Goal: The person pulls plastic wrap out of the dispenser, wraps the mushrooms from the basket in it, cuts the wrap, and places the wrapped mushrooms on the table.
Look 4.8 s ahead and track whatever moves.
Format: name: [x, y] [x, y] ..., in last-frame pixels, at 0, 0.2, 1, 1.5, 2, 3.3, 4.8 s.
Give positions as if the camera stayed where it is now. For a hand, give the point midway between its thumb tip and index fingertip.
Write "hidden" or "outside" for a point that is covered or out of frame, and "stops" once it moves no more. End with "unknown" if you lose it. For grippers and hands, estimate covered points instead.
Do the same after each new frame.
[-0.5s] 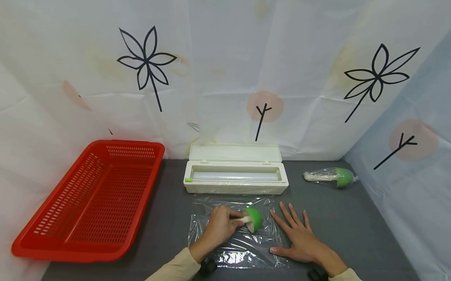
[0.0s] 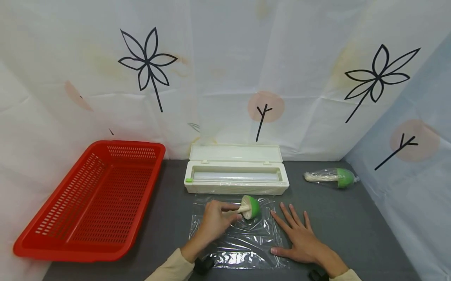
clear plastic wrap sheet: [237, 233] [237, 233] [237, 233] [237, 233] [235, 233] [235, 229] [234, 206]
left hand: [240, 213] [236, 210] [214, 218] [199, 226] [192, 250] [194, 242] [195, 194]

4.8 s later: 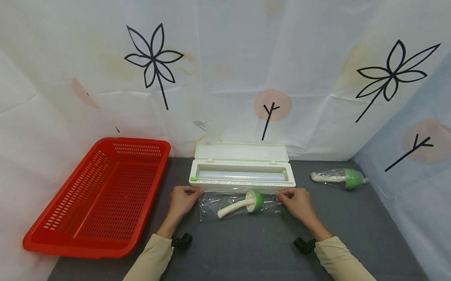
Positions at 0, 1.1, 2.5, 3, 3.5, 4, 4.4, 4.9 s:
left hand: [200, 193] [197, 192] [198, 176] [199, 178] [204, 180] stops
right hand: [276, 195] [281, 195] [281, 182] [278, 186] [278, 186] [278, 183] [240, 180] [210, 179]

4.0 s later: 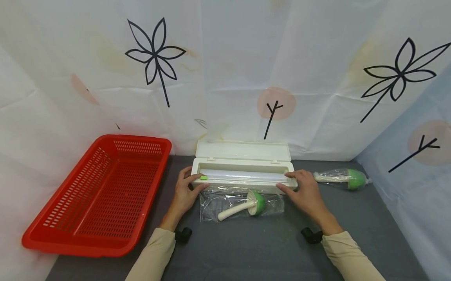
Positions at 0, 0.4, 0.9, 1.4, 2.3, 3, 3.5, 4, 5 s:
green slide cutter: [204, 178] [204, 178] [204, 178] hidden hidden hidden hidden hidden [249, 180]
right hand: [281, 183] [241, 180] [211, 178] [208, 182] [209, 179] [216, 178] [226, 178] [235, 180] [247, 181]

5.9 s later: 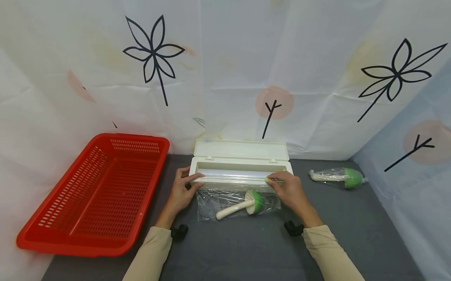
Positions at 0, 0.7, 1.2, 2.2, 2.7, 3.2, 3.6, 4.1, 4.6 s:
green slide cutter: [268, 180] [268, 180] [269, 180] [275, 181] [288, 182] stops
left hand: [202, 181] [202, 180] [202, 181] [202, 180] [202, 180] [201, 180] [194, 179] [199, 191] [201, 196]
right hand: [267, 181] [279, 174] [278, 175] [281, 175] [288, 175] [290, 177] [279, 191] [279, 195] [282, 195]

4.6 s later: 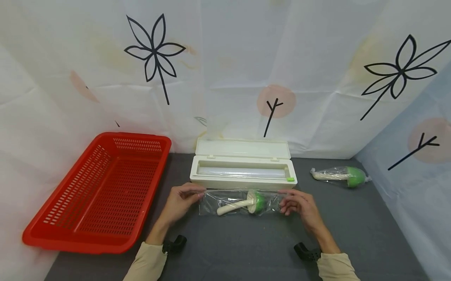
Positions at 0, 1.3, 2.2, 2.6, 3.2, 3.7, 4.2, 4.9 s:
left hand: [203, 194] [208, 200] [212, 204] [213, 206] [218, 208] [220, 205] [226, 200] [229, 205]
right hand: [283, 194] [275, 206] [270, 206] [263, 209] [257, 209] [254, 206] stops

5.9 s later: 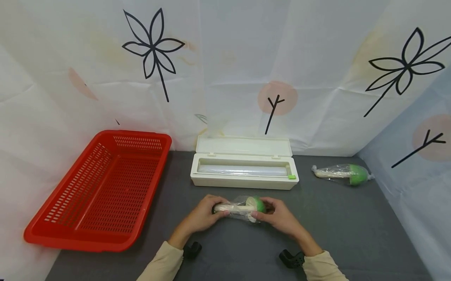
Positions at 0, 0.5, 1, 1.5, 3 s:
green-capped toy mushroom: [244, 208] [245, 208] [244, 208] [244, 208] [348, 201]
clear plastic wrap sheet: [240, 208] [241, 208] [241, 208] [241, 208] [343, 199]
left hand: [229, 211] [222, 208] [214, 219] stops
right hand: [253, 207] [254, 205] [254, 204] [257, 209] [362, 203]

